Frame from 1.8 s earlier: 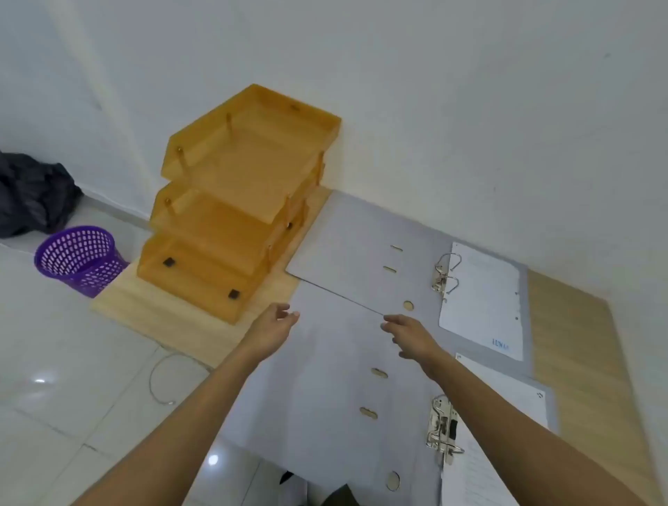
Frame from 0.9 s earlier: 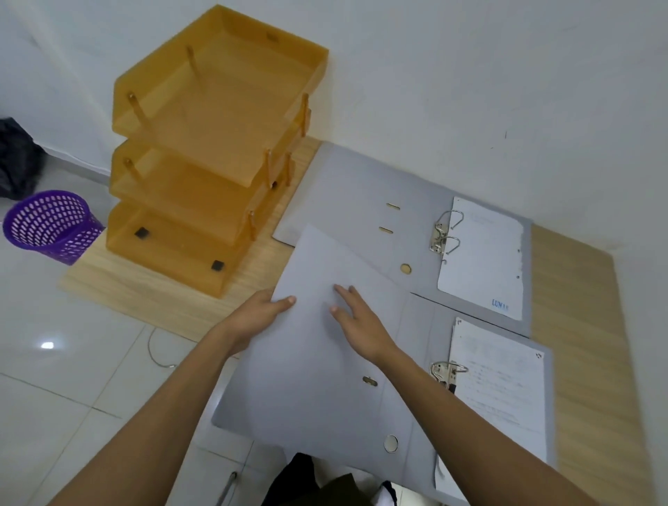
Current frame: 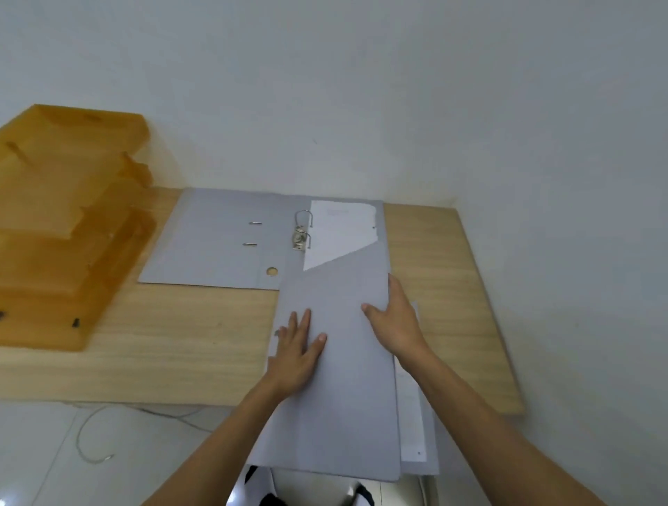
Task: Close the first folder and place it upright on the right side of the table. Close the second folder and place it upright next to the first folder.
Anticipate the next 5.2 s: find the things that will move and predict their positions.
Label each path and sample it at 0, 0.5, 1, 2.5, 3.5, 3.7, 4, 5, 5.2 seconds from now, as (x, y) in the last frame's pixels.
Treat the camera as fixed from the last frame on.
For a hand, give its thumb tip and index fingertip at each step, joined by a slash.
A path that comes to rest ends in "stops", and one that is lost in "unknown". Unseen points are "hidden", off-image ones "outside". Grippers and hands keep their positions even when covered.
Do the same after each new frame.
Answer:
gray lever arch folder: (339, 370) (362, 376) (365, 377) (483, 264) (489, 210) (489, 209) (479, 227) stops
left hand: (323, 334)/(306, 309) (335, 355)/(301, 354) (347, 362)/(309, 356) (487, 300)/(481, 226) (515, 242)/(488, 201) (509, 245)/(484, 208) (491, 248)/(476, 224) (266, 265)/(262, 257) (246, 262)/(241, 248)
right hand: (365, 302)/(376, 273) (400, 360)/(419, 320) (379, 376)/(390, 343) (499, 280)/(520, 242) (536, 236)/(545, 217) (533, 239)/(544, 219) (520, 240)/(527, 224) (307, 257)/(306, 247) (271, 258)/(274, 253)

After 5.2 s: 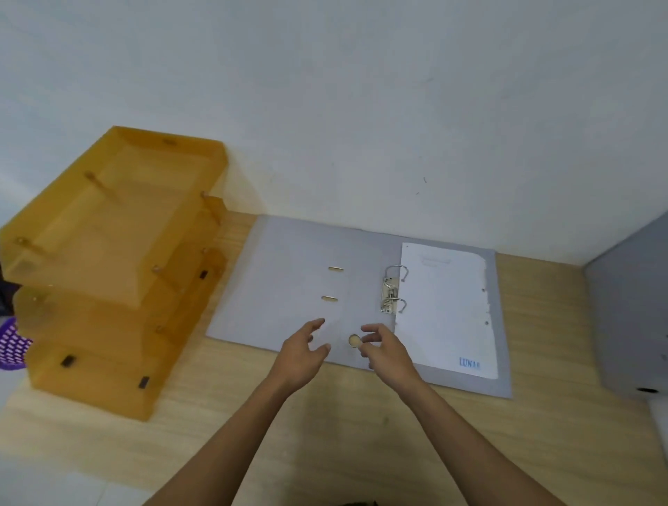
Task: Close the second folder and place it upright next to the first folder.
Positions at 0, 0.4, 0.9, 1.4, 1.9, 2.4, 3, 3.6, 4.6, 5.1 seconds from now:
gray lever arch folder: (365, 297) (362, 302) (369, 337) (356, 339) (379, 340) (406, 339) (433, 378) (454, 371) (613, 315) (650, 290)
left hand: (328, 342)/(322, 317) (311, 364)/(301, 329) (248, 368)/(213, 350) (237, 339)/(235, 327) (279, 278)/(306, 265) (400, 323)/(378, 294) (424, 380)/(381, 353) (437, 342)/(426, 350) (663, 407)/(626, 326) outside/(667, 288)
right hand: (359, 340)/(361, 327) (352, 342)/(354, 331) (314, 367)/(317, 340) (267, 326)/(271, 312) (284, 274)/(289, 259) (441, 306)/(422, 285) (474, 386)/(496, 339) (473, 368)/(478, 348) outside outside

